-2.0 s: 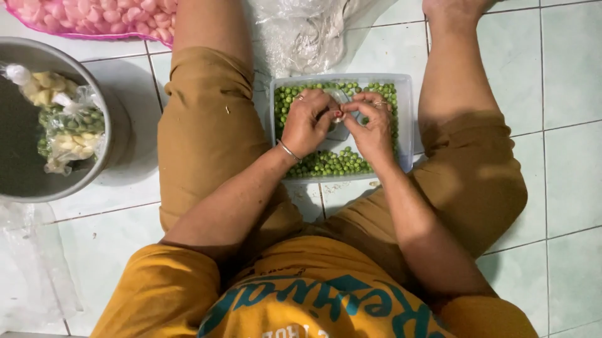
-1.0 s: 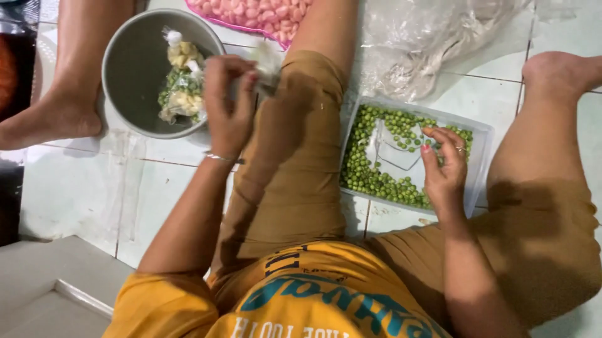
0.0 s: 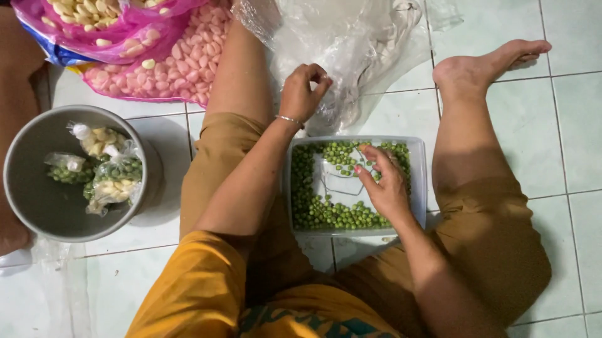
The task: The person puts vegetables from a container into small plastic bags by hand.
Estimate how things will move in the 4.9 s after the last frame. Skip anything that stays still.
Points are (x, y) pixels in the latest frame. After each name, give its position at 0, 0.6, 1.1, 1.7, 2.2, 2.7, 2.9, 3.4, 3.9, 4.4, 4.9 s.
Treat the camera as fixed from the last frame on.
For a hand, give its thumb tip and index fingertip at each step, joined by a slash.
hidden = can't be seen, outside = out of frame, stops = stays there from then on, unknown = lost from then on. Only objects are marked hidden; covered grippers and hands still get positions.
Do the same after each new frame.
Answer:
small clear plastic bag: (337, 92) (342, 156) (348, 153) (348, 164) (338, 145) (298, 115) (308, 116) (334, 164) (331, 153) (332, 162) (338, 158)
left hand: (328, 80)/(325, 81) (334, 154)/(329, 142) (346, 158)/(343, 144) (345, 161)/(342, 153) (325, 144)/(325, 134) (294, 114)/(288, 111) (302, 116)/(296, 111) (332, 155)/(339, 145) (327, 141)/(331, 134) (338, 147)/(343, 143) (334, 154)/(343, 137)
right hand: (359, 168)/(362, 149) (358, 157)/(365, 127) (355, 160)/(373, 114) (360, 168)/(362, 134) (364, 157)/(364, 138) (334, 145)/(348, 134) (301, 172)/(306, 149) (313, 205)/(307, 183) (351, 185)/(345, 179) (344, 168)/(335, 159) (353, 176)/(363, 156)

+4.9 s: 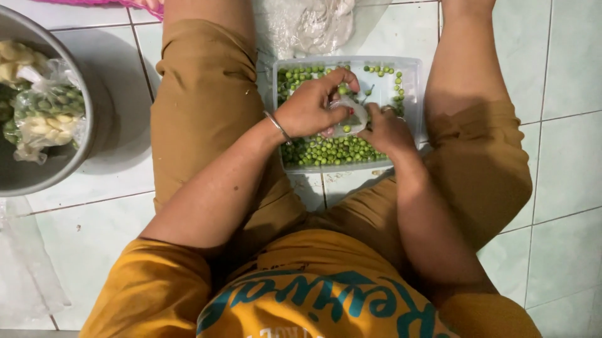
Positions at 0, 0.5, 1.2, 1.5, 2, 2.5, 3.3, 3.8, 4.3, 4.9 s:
small clear plastic bag: (350, 116) (342, 108) (338, 116) (339, 96) (335, 95) (343, 122) (342, 106) (340, 106) (331, 114) (336, 103)
left hand: (346, 111)/(356, 90) (338, 88)/(344, 83) (341, 97)/(348, 95) (334, 73)/(340, 75) (331, 75)/(336, 79) (352, 103)/(359, 103) (345, 88)/(347, 90) (340, 91)/(346, 88) (337, 90)/(348, 87) (349, 147)/(359, 76)
right hand: (356, 133)/(366, 110) (333, 151)/(327, 146) (359, 127)/(344, 117) (331, 145)/(324, 132) (309, 164)/(294, 150) (355, 136)/(348, 129) (310, 166)/(312, 135) (321, 166)/(314, 160) (344, 124)/(329, 117) (350, 115)/(347, 104)

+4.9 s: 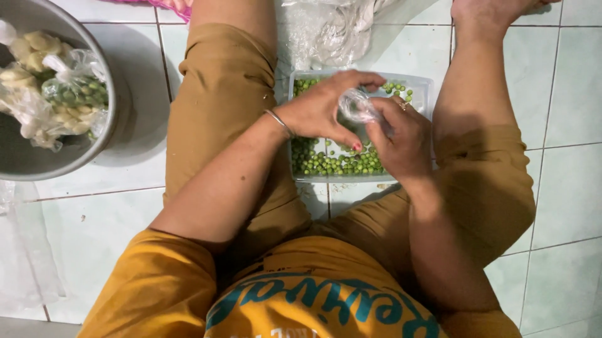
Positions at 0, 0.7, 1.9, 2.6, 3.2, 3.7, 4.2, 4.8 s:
small clear plastic bag: (357, 106) (378, 121) (370, 107) (356, 131) (362, 132) (357, 133) (347, 128) (357, 135)
left hand: (366, 149)/(381, 82) (362, 150)/(348, 146) (369, 113)/(363, 138) (355, 113)/(356, 117) (361, 121)/(362, 117) (357, 120)/(351, 111) (348, 120)/(348, 111) (351, 114)/(356, 114)
right hand: (368, 119)/(367, 108) (403, 90)/(388, 101) (354, 131)/(357, 134) (369, 114)/(369, 115) (376, 114)/(396, 77) (361, 117)/(396, 80) (356, 117)/(393, 80) (363, 121)/(391, 85)

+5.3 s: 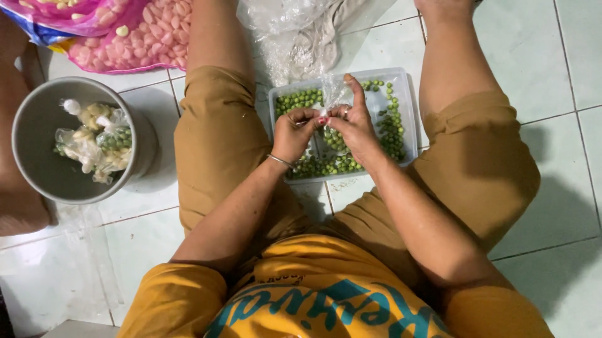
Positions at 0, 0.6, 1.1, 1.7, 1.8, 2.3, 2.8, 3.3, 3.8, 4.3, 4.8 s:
small clear plastic bag: (333, 130) (322, 136) (292, 118) (95, 101) stops
small clear plastic bag: hidden hidden hidden hidden hidden (268, 2) (331, 89) (342, 74) (357, 51) (329, 70) (336, 67)
left hand: (324, 119)/(320, 112) (316, 129)/(313, 126) (272, 112)/(272, 113) (138, 48)/(133, 41) (211, 23)/(207, 8) (265, 6)/outside (351, 128)/(348, 132) (286, 61)/(300, 46) (313, 81)/(317, 69) (324, 79)/(324, 76) (324, 74)/(326, 76)
right hand: (326, 119)/(351, 76) (322, 123)/(319, 115) (317, 126)/(313, 99) (345, 76)/(340, 65) (338, 77)/(335, 68) (335, 71)/(328, 73) (330, 82)/(328, 61) (353, 61)/(347, 59) (351, 63)/(363, 44) (340, 80)/(333, 78) (329, 83)/(351, 47)

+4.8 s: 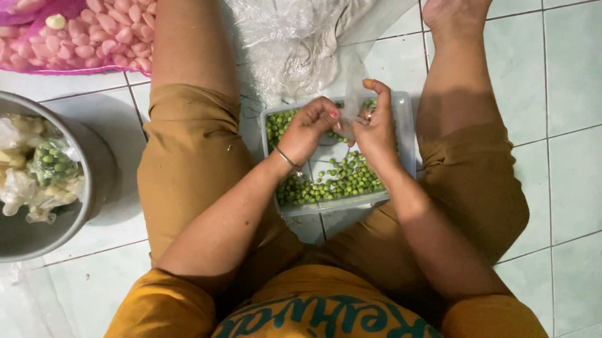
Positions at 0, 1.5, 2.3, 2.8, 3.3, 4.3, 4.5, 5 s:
small clear plastic bag: (351, 103) (320, 108) (328, 116) (342, 143) (343, 119) (345, 126) (341, 139) (343, 136)
handful of green pea-like vegetables: hidden hidden hidden hidden hidden (339, 173) (364, 150) hidden
left hand: (339, 112)/(340, 114) (311, 92)/(310, 88) (322, 100)/(323, 101) (347, 124)/(354, 122) (342, 100)/(344, 104) (339, 110)/(345, 109) (349, 123)/(353, 121) (346, 118)/(350, 116)
right hand: (341, 118)/(367, 80) (317, 179)/(314, 167) (331, 180)/(316, 180) (354, 149)/(343, 139) (305, 173)/(302, 155) (334, 184)/(324, 176) (361, 155)/(347, 150) (383, 137)/(374, 130)

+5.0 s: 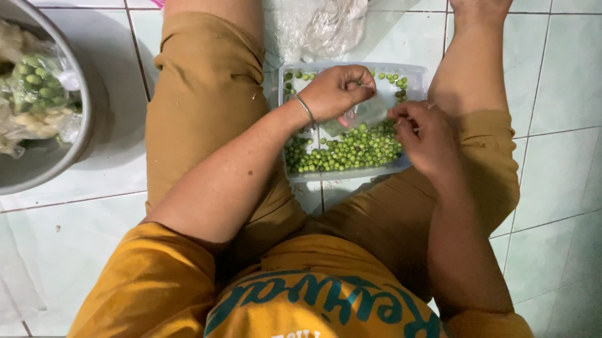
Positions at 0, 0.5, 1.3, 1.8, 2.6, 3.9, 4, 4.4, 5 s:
small clear plastic bag: (363, 113) (365, 103) (346, 122) (359, 108) (348, 118) (357, 113) (358, 113) (347, 118) (357, 113)
handful of green pea-like vegetables: hidden hidden hidden hidden hidden (322, 162) (347, 160) hidden hidden
left hand: (370, 94)/(372, 93) (373, 86)/(370, 93) (372, 98)/(375, 98) (374, 88)/(372, 93) (374, 93)/(372, 99) (367, 93)/(372, 91) (367, 91)/(371, 91) (365, 94)/(372, 95) (359, 94)/(362, 102)
right hand: (402, 118)/(393, 111) (297, 165)/(303, 142) (373, 127)/(358, 120) (318, 159)/(328, 145) (371, 136)/(363, 122) (314, 169)/(312, 162) (333, 167)/(329, 156) (371, 125)/(365, 112) (348, 113)/(379, 76)

